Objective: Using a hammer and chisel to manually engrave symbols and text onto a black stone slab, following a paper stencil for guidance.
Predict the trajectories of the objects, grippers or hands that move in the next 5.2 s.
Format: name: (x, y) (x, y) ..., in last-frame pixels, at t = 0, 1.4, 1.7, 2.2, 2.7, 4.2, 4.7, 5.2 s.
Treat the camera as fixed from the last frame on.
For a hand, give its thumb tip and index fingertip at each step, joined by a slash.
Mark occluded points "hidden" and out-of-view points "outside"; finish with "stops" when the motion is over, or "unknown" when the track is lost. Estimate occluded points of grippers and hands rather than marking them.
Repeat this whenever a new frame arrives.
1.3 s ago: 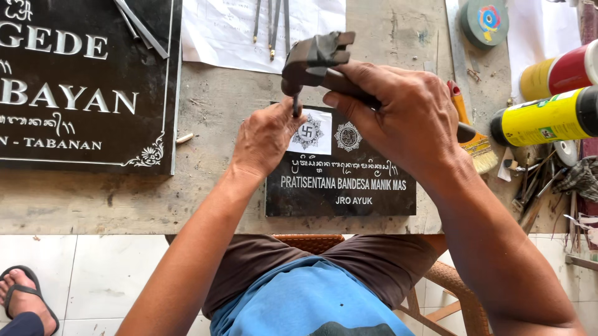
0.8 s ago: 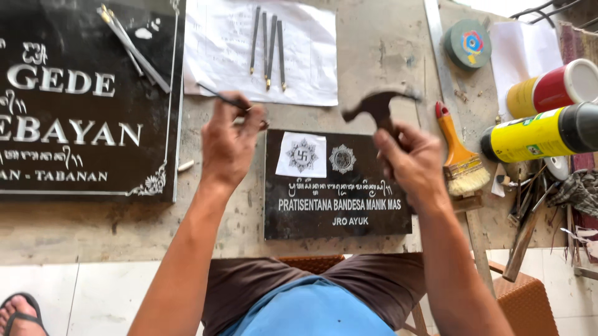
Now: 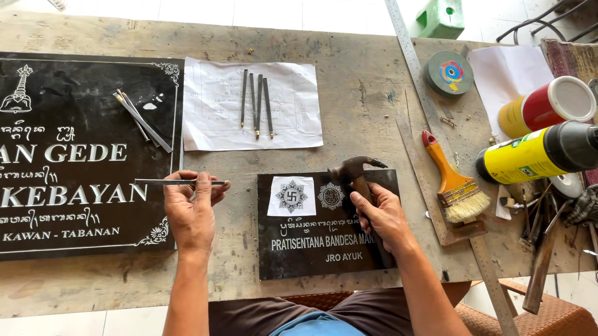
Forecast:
claw hammer with wooden handle: (364, 196) (379, 185) (376, 189) (375, 196) (371, 181) (397, 154) (394, 168) (377, 171)
thin steel chisel: (181, 182) (228, 159) (231, 168) (279, 189) (268, 176) (249, 170) (263, 166) (211, 180)
left hand: (204, 171)/(197, 172) (249, 158)/(242, 155) (241, 170)/(247, 168) (272, 201)/(279, 189) (281, 185)/(259, 164) (263, 176)/(261, 173) (275, 170)/(271, 166) (225, 185)/(217, 173)
right hand: (354, 192)/(352, 186) (363, 194)/(366, 181) (361, 194)/(361, 186) (363, 196)/(371, 182) (363, 183)/(378, 156) (374, 182)/(418, 125) (380, 184)/(383, 176) (373, 180)/(380, 151)

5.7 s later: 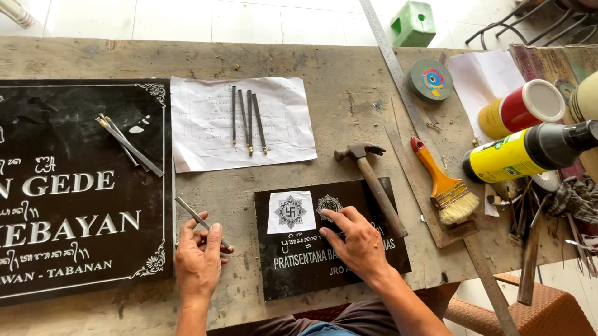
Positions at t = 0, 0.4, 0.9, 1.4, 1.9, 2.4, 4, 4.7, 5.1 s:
thin steel chisel: (204, 223) (207, 220) (205, 217) (208, 220) (189, 215) (177, 211) (207, 205) (191, 207) (203, 201)
small paper stencil with printed symbol: (291, 212) (291, 212) (291, 213) (324, 245) (390, 136) stops
left hand: (216, 225)/(207, 214) (219, 223)/(213, 215) (219, 222)/(213, 215) (218, 222)/(212, 215) (201, 217)/(195, 208) (189, 216)/(183, 204) (220, 213)/(215, 201) (210, 215)/(205, 205) (215, 203)/(208, 194)
right hand: (323, 231)/(325, 210) (310, 204)/(311, 185) (303, 205)/(305, 203) (339, 232)/(335, 224) (258, 278)/(249, 235) (251, 291)/(246, 257) (279, 285)/(294, 291) (267, 262)/(260, 219) (297, 172)/(306, 174)

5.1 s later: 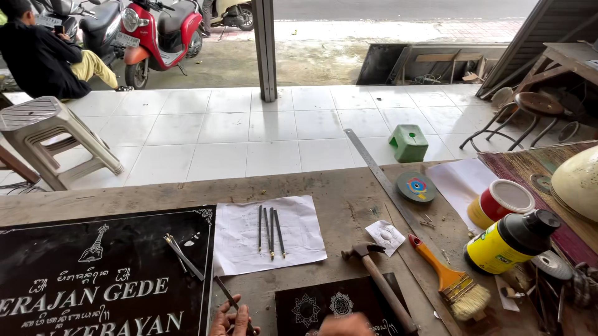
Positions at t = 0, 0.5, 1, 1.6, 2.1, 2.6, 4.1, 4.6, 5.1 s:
claw hammer with wooden handle: (382, 283) (385, 276) (460, 298) (422, 271) (357, 286) (340, 266) (328, 220) (316, 229) (325, 222)
thin steel chisel: (234, 303) (158, 334) (187, 310) (185, 311) (275, 282) hidden (302, 259) (292, 266) (302, 259)
left hand: (243, 305)/(238, 297) (172, 331)/(167, 324) (204, 315)/(188, 302) (205, 310)/(191, 300) (299, 296)/(283, 279) (308, 279)/(297, 269) (310, 276)/(303, 272) (304, 275)/(298, 274) (311, 275)/(303, 272)
right hand: (315, 275)/(324, 276) (388, 296)/(390, 254) (418, 280)/(431, 289) (395, 269)/(413, 270) (340, 298)/(344, 275) (319, 274)/(323, 258) (310, 230)/(316, 226) (293, 236)/(301, 230) (309, 230)/(318, 222)

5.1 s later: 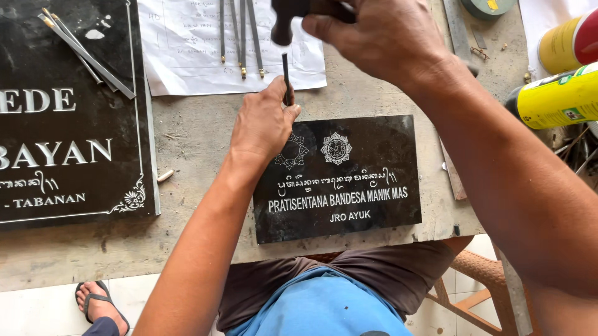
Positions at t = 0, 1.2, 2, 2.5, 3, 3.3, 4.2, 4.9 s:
claw hammer with wooden handle: (341, 13) (370, 48) (322, 18) (349, 15) (411, 41) (403, 83) (431, 61) (416, 47)
thin steel chisel: (287, 82) (287, 89) (281, 90) (293, 87) (280, 59) (265, 67) (344, 65) (335, 64)
left hand: (297, 106)/(286, 102) (291, 112)/(289, 92) (290, 112)/(288, 105) (294, 111)/(298, 106) (288, 93)/(291, 87) (281, 84)/(275, 79) (341, 72)/(337, 94) (333, 71)/(330, 96)
right hand: (307, 28)/(324, 16) (336, 56)/(341, 51) (282, 28)/(296, 19) (309, 27)/(317, 14) (373, 43)/(378, 32) (383, 79)/(386, 74) (414, 45)/(415, 45) (394, 33)/(394, 33)

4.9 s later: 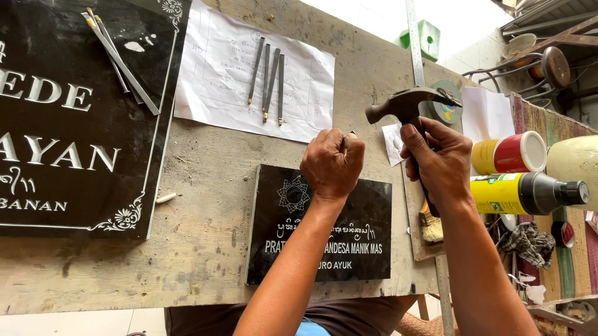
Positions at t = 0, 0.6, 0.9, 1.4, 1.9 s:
claw hammer with wooden handle: (418, 140) (409, 131) (418, 133) (401, 164) (408, 147)
thin steel chisel: (352, 134) (346, 129) (358, 121) (312, 143) (315, 143)
left hand: (350, 139)/(342, 157) (343, 132)/(339, 152) (346, 139)/(345, 145) (311, 162)/(307, 154) (310, 165)/(306, 154)
right hand: (405, 126)/(402, 125) (394, 116)/(392, 116) (403, 116)/(401, 117) (390, 161)/(390, 152) (390, 140)/(389, 135)

